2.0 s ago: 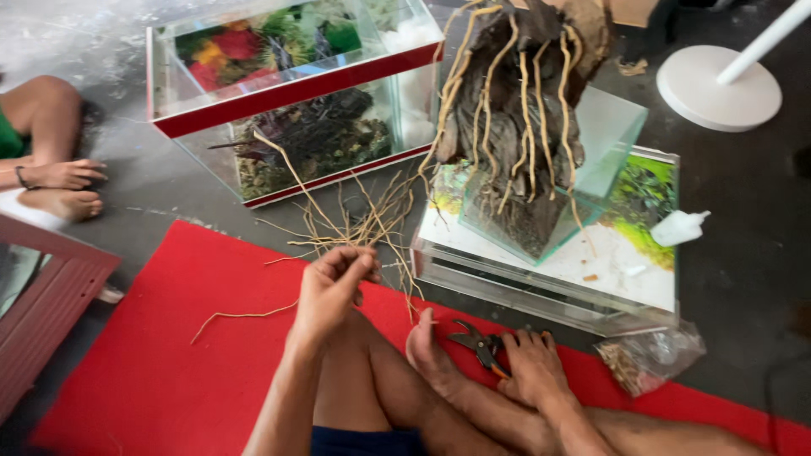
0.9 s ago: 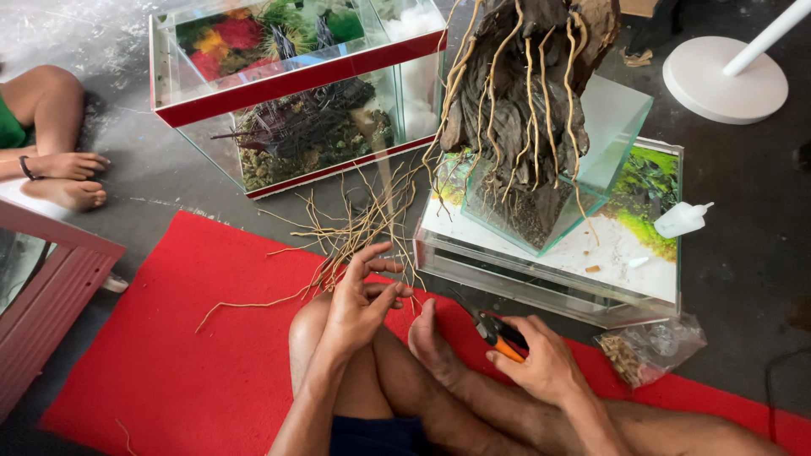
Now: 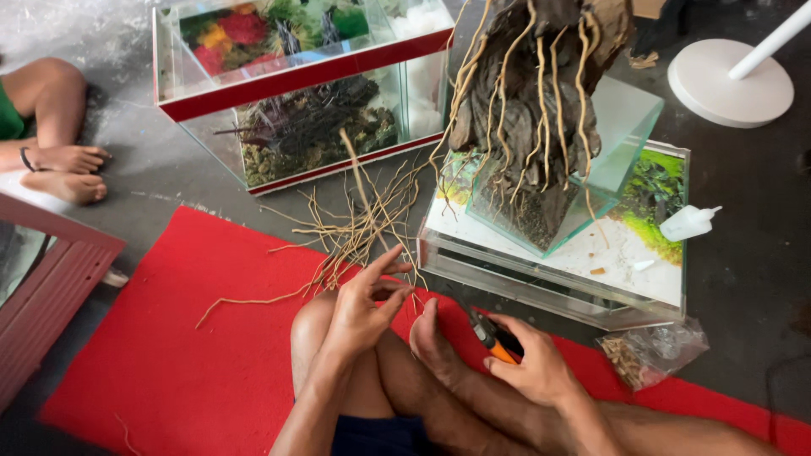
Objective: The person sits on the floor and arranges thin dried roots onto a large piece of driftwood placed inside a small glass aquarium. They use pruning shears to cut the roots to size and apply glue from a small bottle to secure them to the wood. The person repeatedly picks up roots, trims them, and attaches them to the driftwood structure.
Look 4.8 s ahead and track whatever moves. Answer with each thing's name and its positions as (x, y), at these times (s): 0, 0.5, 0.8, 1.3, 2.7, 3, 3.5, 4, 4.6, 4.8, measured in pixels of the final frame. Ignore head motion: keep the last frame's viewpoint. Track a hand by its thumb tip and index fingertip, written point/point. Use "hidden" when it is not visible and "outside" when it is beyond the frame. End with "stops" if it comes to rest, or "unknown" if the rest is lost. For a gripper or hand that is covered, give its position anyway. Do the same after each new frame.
orange and black pruning shears: (493, 337) (479, 340) (476, 340) (475, 342) (474, 349) stops
long dried root: (371, 213) (417, 247) (418, 247) (420, 246) (414, 261) stops
left hand: (403, 292)/(399, 246) (416, 319)/(431, 268) (417, 321)/(436, 273) (415, 321)/(436, 272) (416, 325)/(423, 266) (407, 329)/(420, 270) (408, 334)/(424, 275) (408, 334)/(424, 275) (409, 339)/(427, 276) (406, 334)/(419, 270)
right hand: (488, 361)/(488, 316) (477, 365)/(466, 320) (478, 366)/(465, 327) (470, 361)/(469, 335) (474, 385)/(457, 343) (468, 386)/(465, 359) (463, 380)/(457, 345) (464, 379)/(461, 347) (464, 375)/(471, 359) (464, 382)/(463, 343)

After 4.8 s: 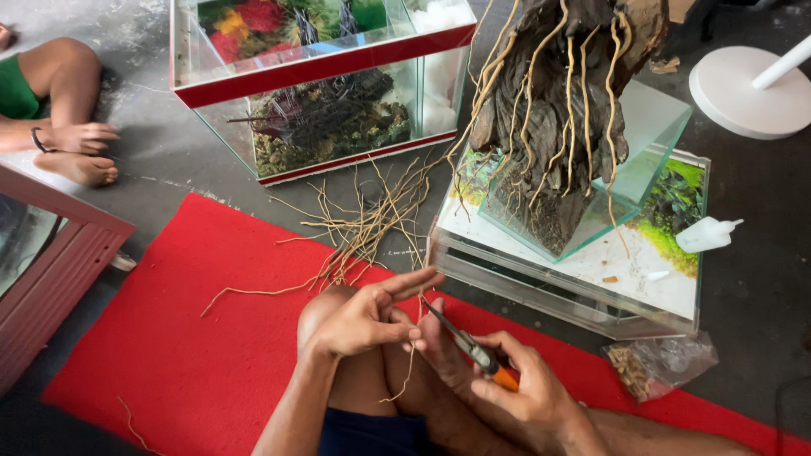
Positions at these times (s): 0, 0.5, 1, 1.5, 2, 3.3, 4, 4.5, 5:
orange and black pruning shears: (485, 360) (506, 338) (505, 338) (512, 339) stops
left hand: (417, 336)/(432, 272) (331, 237)/(324, 202) (325, 224)/(298, 198) (428, 259)/(415, 216) (498, 288)/(476, 229) (504, 186)/(502, 193) (510, 192)/(510, 200) (511, 189)/(507, 197) (510, 188)/(509, 193)
right hand: (472, 386)/(472, 347) (506, 360)/(506, 321) (502, 362)/(516, 320) (468, 323)/(465, 302) (490, 327)/(487, 319) (539, 303)/(537, 293) (521, 301)/(518, 293) (516, 303)/(511, 296) (512, 303)/(507, 296)

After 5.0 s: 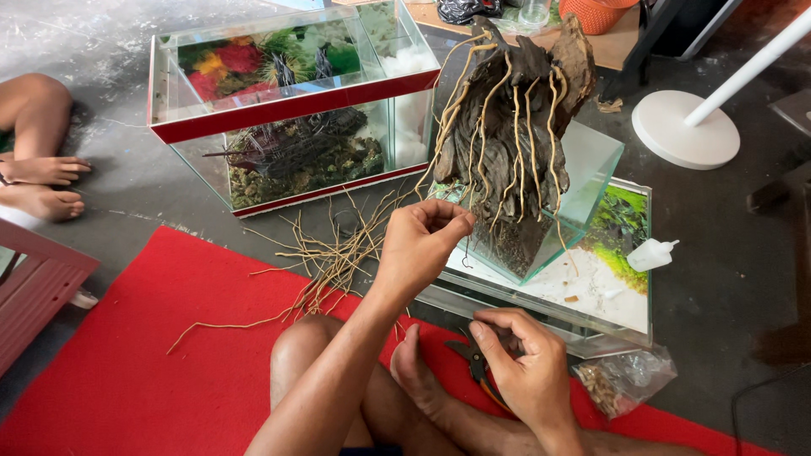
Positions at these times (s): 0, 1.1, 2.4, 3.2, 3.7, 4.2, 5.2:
short thin root piece: (468, 241) (471, 238) (473, 233) (475, 226) (481, 256) (472, 241) (458, 183)
left hand: (471, 219)/(471, 224) (474, 220)/(472, 230) (474, 218)/(473, 225) (471, 218)/(472, 225) (474, 249)/(476, 250) (467, 217)/(466, 221) (447, 153)/(454, 137)
right hand: (478, 327)/(473, 320) (470, 331)/(467, 326) (471, 334)/(466, 328) (542, 279)/(544, 272) (489, 311)/(495, 292) (479, 268)/(477, 261) (470, 214)/(469, 206)

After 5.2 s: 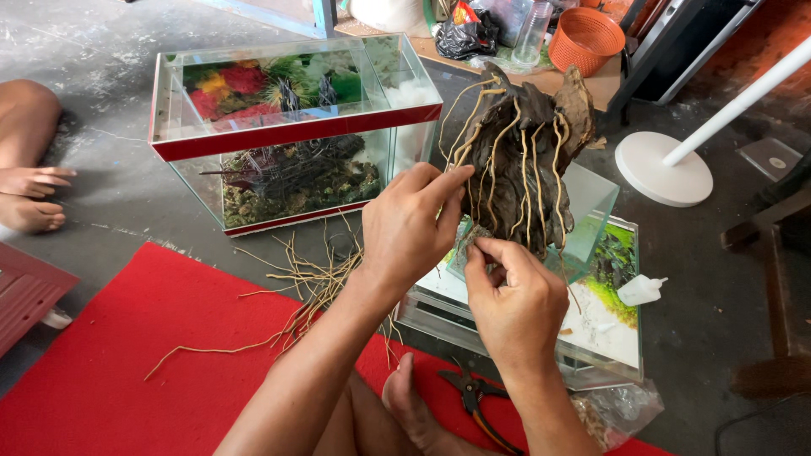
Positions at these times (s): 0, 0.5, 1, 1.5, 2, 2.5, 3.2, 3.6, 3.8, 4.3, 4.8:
short thin root piece: (468, 218) (467, 195) (479, 195) (483, 195) (471, 187) (480, 135) (494, 128) (505, 131) (510, 131) stops
left hand: (458, 189)/(465, 174) (464, 189)/(470, 173) (481, 205)/(471, 172) (487, 207)/(471, 174) (468, 201)/(472, 169) (474, 151)/(476, 119) (487, 135)/(494, 119) (500, 139)/(504, 125) (505, 142)/(510, 125) (508, 137)/(514, 134) (503, 142)/(512, 120)
right hand: (479, 249)/(479, 241) (490, 288)/(500, 274) (504, 367)/(504, 362) (502, 388)/(504, 386) (500, 392)/(500, 388) stops

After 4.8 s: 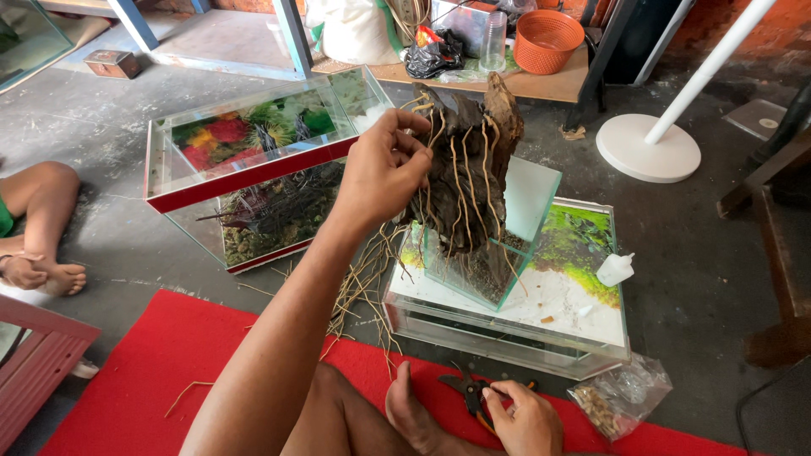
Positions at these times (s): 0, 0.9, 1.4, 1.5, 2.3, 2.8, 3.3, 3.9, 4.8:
left hand: (423, 154)/(429, 133) (427, 150)/(419, 145) (425, 147)/(422, 148) (423, 148)/(419, 134) (426, 148)/(432, 134) (421, 151)/(433, 135) (423, 151)/(431, 136) (426, 147)/(428, 138) (431, 145)/(424, 142)

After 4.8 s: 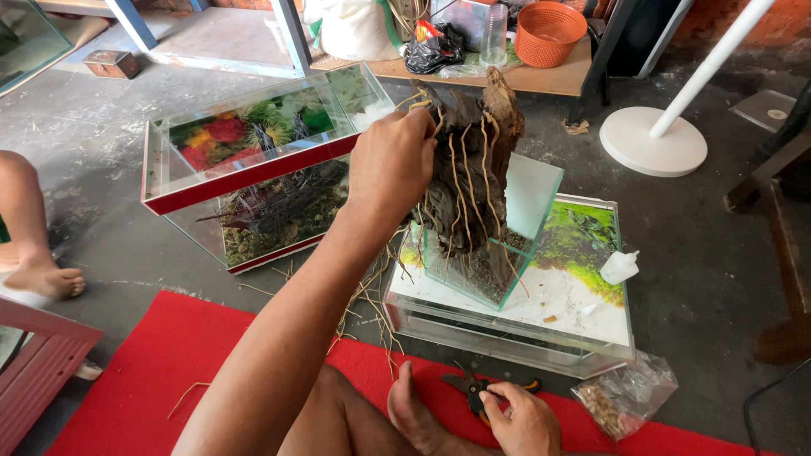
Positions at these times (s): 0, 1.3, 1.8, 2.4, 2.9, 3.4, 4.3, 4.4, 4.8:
bunch of thin dried roots: (370, 281) (370, 281) (370, 281) (283, 286) (290, 280) (311, 271) (260, 238) (256, 238) (243, 240)
left hand: (429, 142)/(422, 139) (345, 285)/(343, 288) (312, 372)/(300, 351) (296, 348)/(299, 339) (329, 335)/(329, 325) (334, 330)/(333, 328) (281, 288)/(281, 284) (276, 286)/(278, 280) (270, 277)/(273, 273)
right hand: (485, 395)/(490, 391) (476, 418)/(482, 413) (460, 438)/(468, 424) stops

